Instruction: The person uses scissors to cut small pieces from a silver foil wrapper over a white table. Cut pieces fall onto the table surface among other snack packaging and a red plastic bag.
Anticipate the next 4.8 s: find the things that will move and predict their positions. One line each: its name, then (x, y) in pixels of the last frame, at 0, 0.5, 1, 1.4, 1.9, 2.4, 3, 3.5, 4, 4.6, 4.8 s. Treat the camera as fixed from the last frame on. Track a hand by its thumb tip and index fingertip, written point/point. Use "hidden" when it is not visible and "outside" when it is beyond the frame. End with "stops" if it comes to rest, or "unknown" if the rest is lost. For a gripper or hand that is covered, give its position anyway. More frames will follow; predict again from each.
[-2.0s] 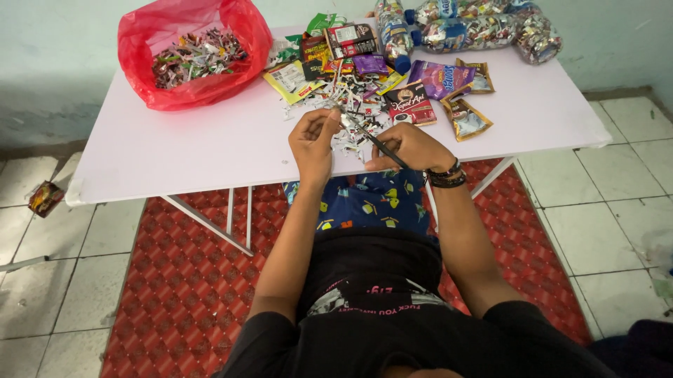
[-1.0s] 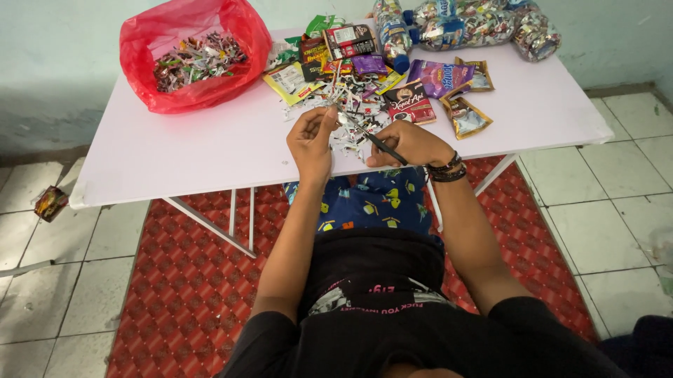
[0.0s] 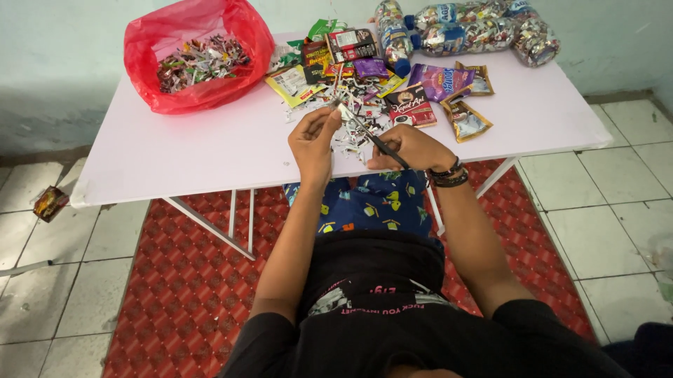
left hand: (340, 112)/(332, 107) (345, 116)/(337, 110) (344, 116)/(337, 111) (343, 116)/(338, 113) (349, 117)/(341, 115) (351, 119)/(343, 118) (343, 115)/(339, 113) (333, 110)/(324, 108) (329, 113)/(321, 114) (345, 118)/(339, 117) (341, 116)/(335, 117)

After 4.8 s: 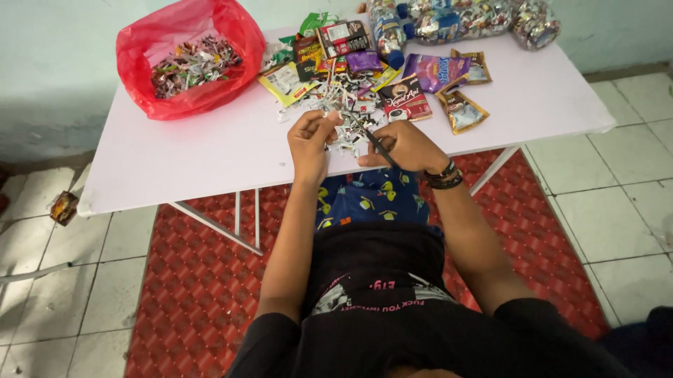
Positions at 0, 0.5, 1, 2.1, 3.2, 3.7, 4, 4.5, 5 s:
left hand: (334, 115)/(328, 116) (336, 115)/(333, 113) (338, 117)/(333, 118) (345, 119)/(338, 118) (345, 121)/(338, 121) (347, 120)/(339, 120) (350, 122)/(342, 122) (347, 121)/(342, 118) (332, 117)/(328, 120)

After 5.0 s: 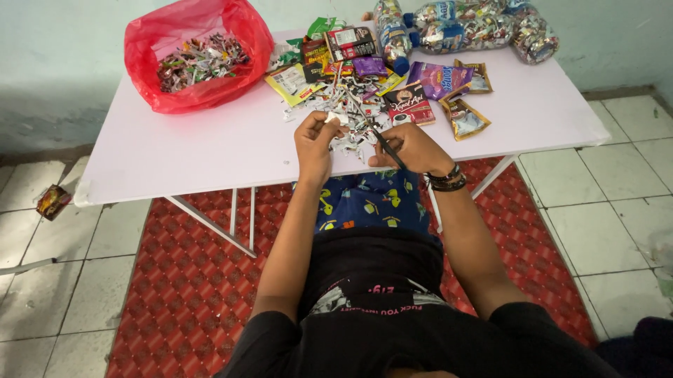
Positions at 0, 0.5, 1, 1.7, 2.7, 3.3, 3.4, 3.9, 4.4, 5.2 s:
left hand: (339, 118)/(335, 121) (341, 114)/(333, 107) (343, 113)/(335, 103) (345, 114)/(337, 108) (341, 116)/(332, 111) (340, 116)/(331, 112) (339, 116)/(331, 111) (341, 118)/(332, 114) (341, 117)/(333, 113) (347, 121)/(339, 117)

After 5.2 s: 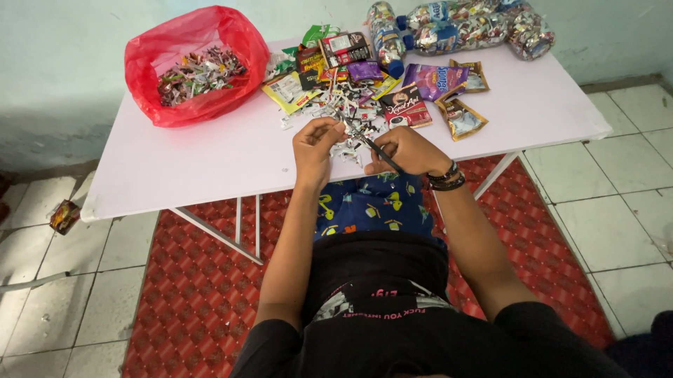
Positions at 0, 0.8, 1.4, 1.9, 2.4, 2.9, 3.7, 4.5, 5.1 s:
left hand: (343, 126)/(336, 122) (337, 121)/(332, 116) (341, 124)/(338, 121) (341, 124)/(337, 119) (338, 121)/(332, 115) (338, 122)/(331, 114) (341, 124)/(327, 115) (334, 122)/(320, 126) (340, 125)/(325, 128)

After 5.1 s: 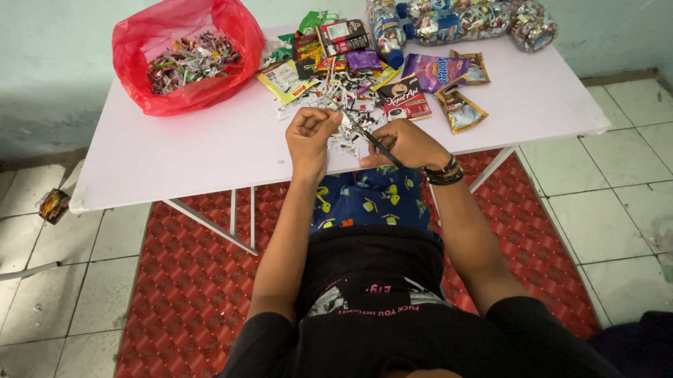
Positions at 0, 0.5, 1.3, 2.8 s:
silver foil wrapper piece: (340, 114) (342, 115) (326, 101) (326, 104)
left hand: (339, 115)/(324, 118) (342, 114)/(326, 117) (323, 106)/(316, 100) (320, 107)/(315, 104)

